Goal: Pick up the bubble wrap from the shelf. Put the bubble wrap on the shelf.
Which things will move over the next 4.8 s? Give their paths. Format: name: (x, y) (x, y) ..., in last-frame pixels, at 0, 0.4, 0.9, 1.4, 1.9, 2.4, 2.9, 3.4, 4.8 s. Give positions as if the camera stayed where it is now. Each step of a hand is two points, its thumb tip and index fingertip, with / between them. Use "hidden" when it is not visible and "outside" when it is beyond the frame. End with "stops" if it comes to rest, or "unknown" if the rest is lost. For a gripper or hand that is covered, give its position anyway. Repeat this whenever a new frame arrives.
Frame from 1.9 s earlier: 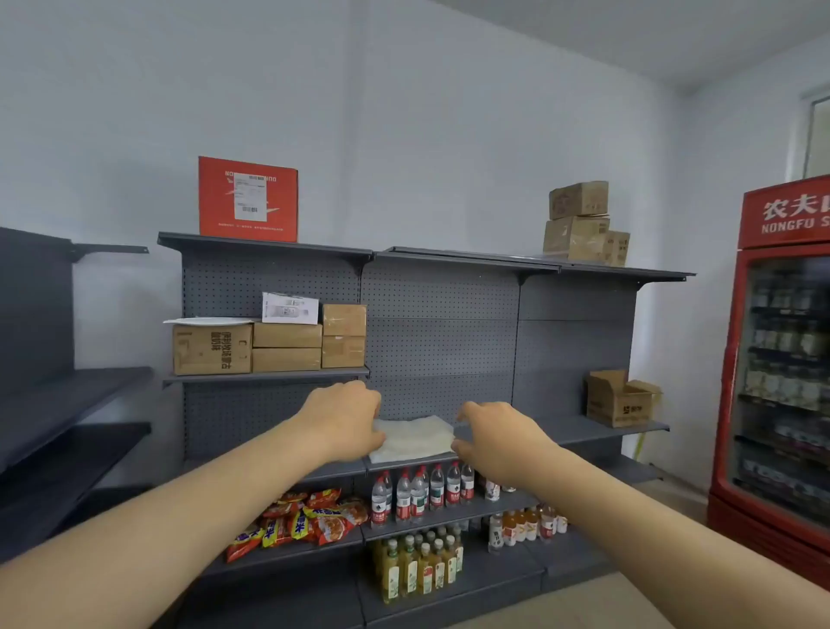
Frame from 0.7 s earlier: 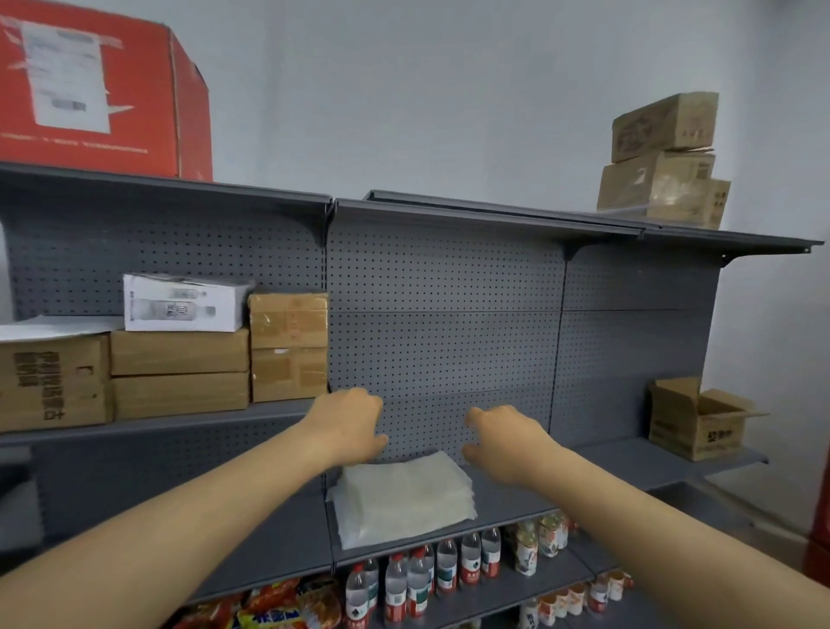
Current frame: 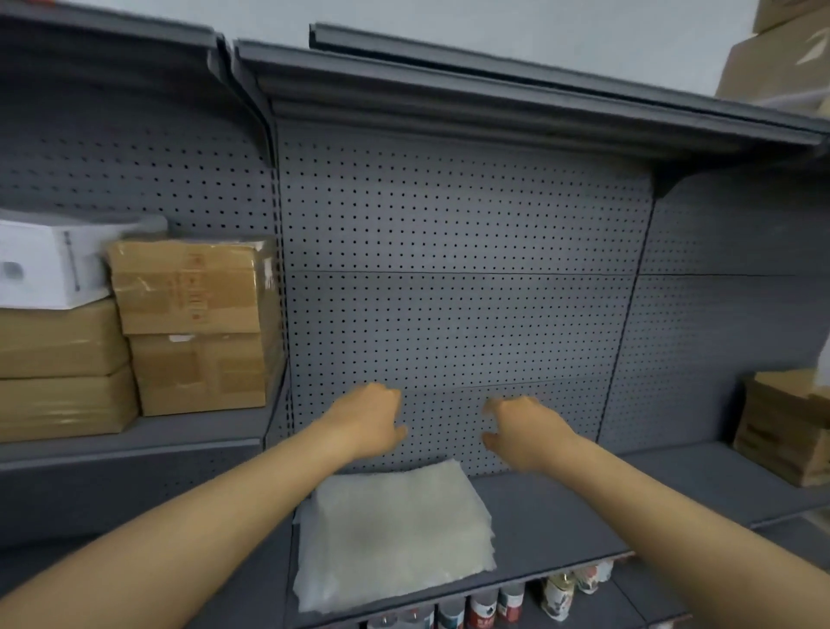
stack of bubble wrap sheets: (394, 533) (394, 533) (394, 533) (403, 523) (401, 527) (402, 525) (444, 502) (554, 505) outside
left hand: (409, 424)/(394, 410) (394, 421)/(383, 421) (379, 462)/(367, 458) (370, 502)/(358, 492) (343, 527)/(300, 528) (344, 527)/(331, 522) (386, 491)/(363, 486) (508, 469)/(488, 450) outside
right hand: (484, 429)/(488, 411) (452, 423)/(455, 409) (445, 459)/(447, 452) (449, 503)/(452, 488) (456, 501)/(472, 495) (453, 499)/(457, 503) (499, 482)/(516, 477) (634, 530)/(675, 544) outside

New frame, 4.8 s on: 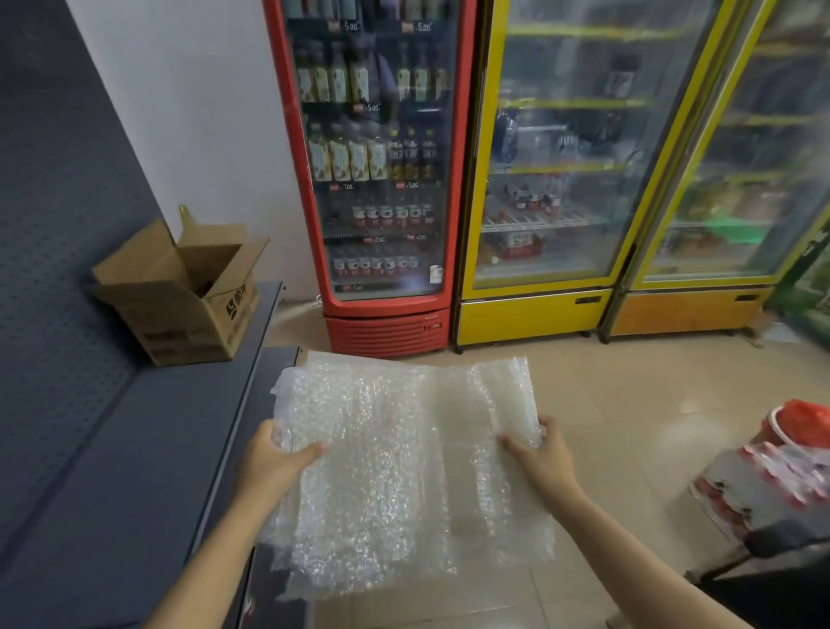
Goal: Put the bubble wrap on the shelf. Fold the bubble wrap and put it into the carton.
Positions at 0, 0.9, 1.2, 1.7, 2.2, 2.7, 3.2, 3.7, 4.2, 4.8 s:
stack of bubble wrap sheets: (409, 467) (326, 340) (236, 348) (159, 346) (148, 338) (134, 352) (124, 329) stops
bubble wrap sheet: hidden hidden hidden hidden hidden hidden hidden hidden (157, 399) (105, 404)
left hand: (329, 443)/(292, 429) (259, 378)/(229, 378) (165, 418)/(120, 437) (105, 445)/(50, 481) (111, 425)/(83, 475) (107, 469)/(57, 519) (166, 410)/(126, 406) (164, 413)/(126, 410) (174, 426)/(148, 417) (143, 446)/(142, 416)
right hand: (501, 435)/(526, 419) (374, 325)/(388, 311) (283, 329)/(295, 316) (187, 341)/(194, 329) (165, 353)/(168, 341) (171, 364)/(167, 347) (160, 380)/(156, 391) (174, 376)/(158, 372) (173, 358)/(159, 338) (88, 395)/(88, 399)

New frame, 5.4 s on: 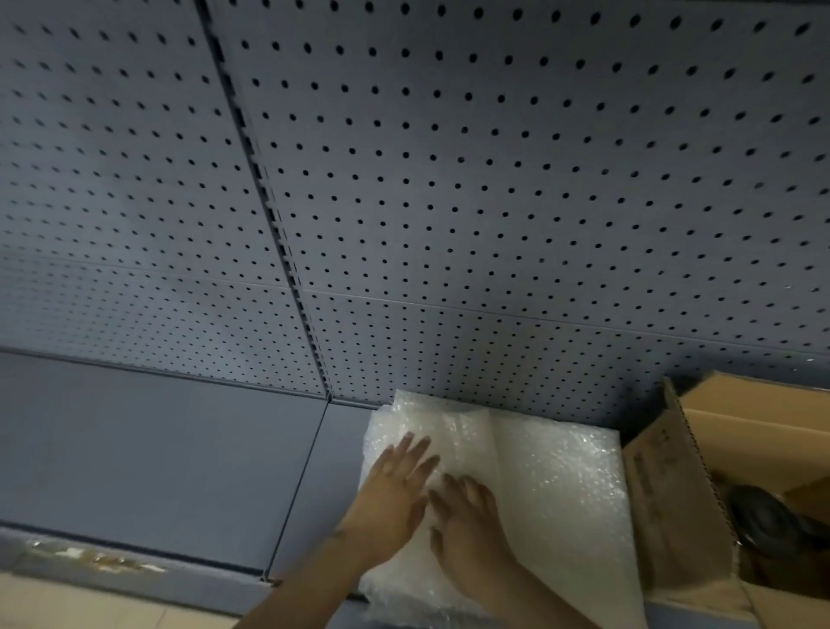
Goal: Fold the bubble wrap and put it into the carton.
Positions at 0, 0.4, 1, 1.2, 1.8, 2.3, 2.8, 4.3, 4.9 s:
bubble wrap sheet: (434, 493) (439, 508) (441, 507) (438, 503) (487, 504) (466, 511) (466, 515) (494, 503) (519, 485)
left hand: (424, 488)/(437, 451) (422, 501)/(434, 456) (416, 502)/(420, 446) (419, 498)/(424, 445) (472, 498)/(483, 464) (401, 544)/(461, 483) (416, 545)/(463, 503) (455, 500)/(487, 484) (476, 458)/(509, 434)
right hand: (433, 564)/(435, 527) (450, 499)/(457, 464) (461, 506)/(484, 451) (465, 513)/(494, 470) (517, 564)/(512, 493) (453, 585)/(464, 514) (461, 611)/(468, 531) (511, 610)/(517, 507) (549, 524)/(546, 457)

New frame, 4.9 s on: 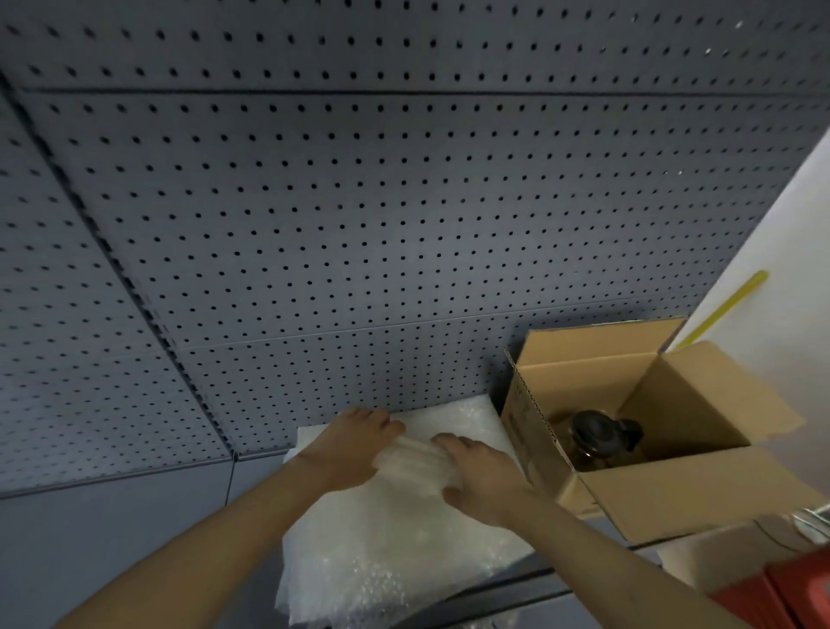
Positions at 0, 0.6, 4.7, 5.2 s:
bubble wrap sheet: (415, 463) (425, 389) (617, 481) (622, 469)
left hand: (377, 454)/(400, 425) (391, 397)/(409, 356) (589, 474)/(589, 474) (597, 459)/(595, 457)
right hand: (442, 484)/(431, 432) (457, 412)/(445, 370) unknown

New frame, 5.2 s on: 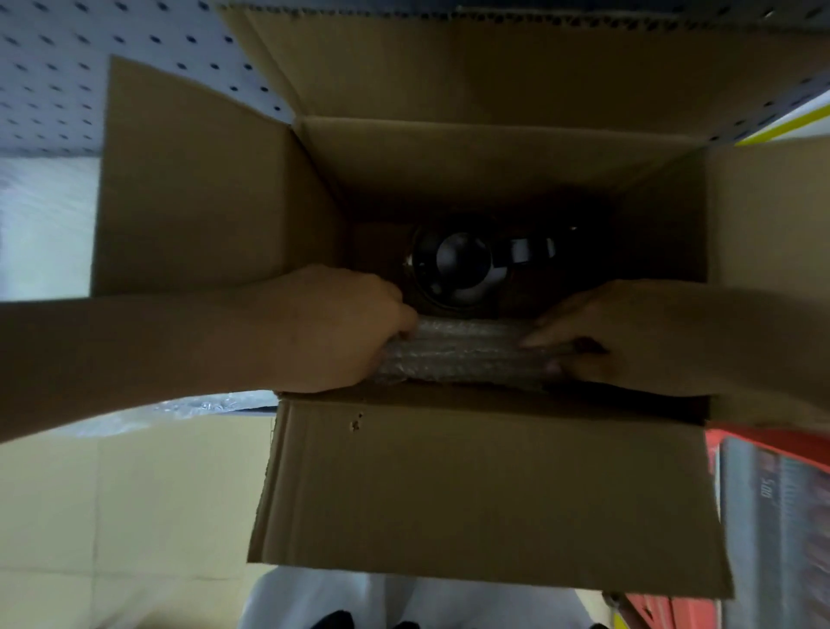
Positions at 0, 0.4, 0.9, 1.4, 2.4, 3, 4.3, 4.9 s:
bubble wrap sheet: (464, 353) (474, 365) (429, 359) stops
bubble wrap sheet: hidden hidden hidden (167, 302) (167, 302) (165, 306) (19, 324) (58, 338)
left hand: (403, 341)/(425, 325) (382, 378)/(397, 354) (178, 423)/(246, 364) outside (127, 334)/(123, 277) (112, 341)/(111, 283) outside/(14, 290) (14, 338)/(31, 288)

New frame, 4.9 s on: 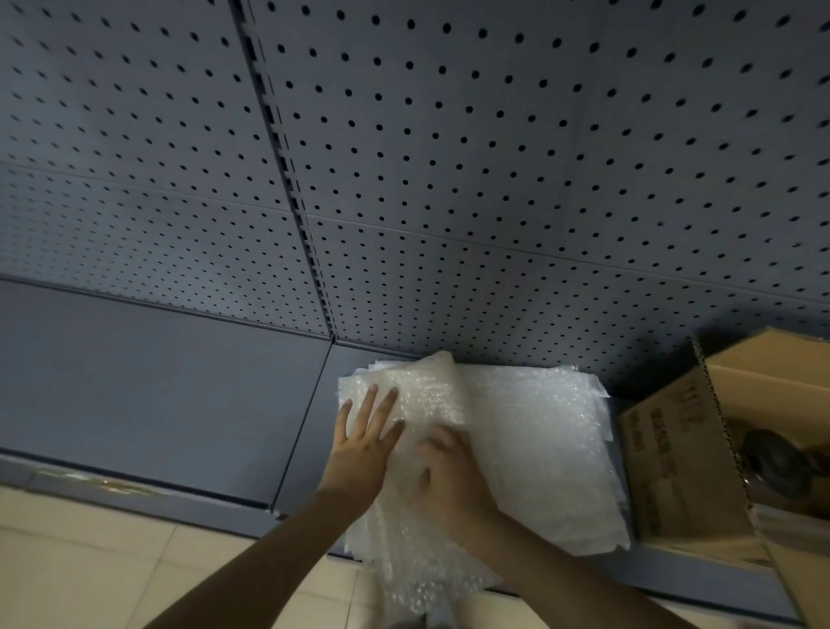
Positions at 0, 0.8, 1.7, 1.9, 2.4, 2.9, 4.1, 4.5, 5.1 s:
bubble wrap sheet: (409, 473) (423, 482) (462, 461) (460, 468) (465, 460) (479, 439) (475, 426) (486, 417) (493, 369)
left hand: (367, 467)/(398, 428) (397, 449)/(400, 408) (390, 457)/(438, 411) (396, 478)/(437, 424) (421, 465)/(460, 409) (435, 429)/(463, 387) (436, 437)/(472, 405) (446, 467)/(478, 379) (436, 390)/(483, 330)
right hand: (423, 467)/(412, 440) (446, 472)/(471, 449) (492, 527)/(501, 467) (474, 540)/(495, 467) (498, 503)/(497, 454) (514, 472)/(521, 408) (515, 448)/(507, 385) (523, 441)/(515, 393) (547, 404)/(553, 344)

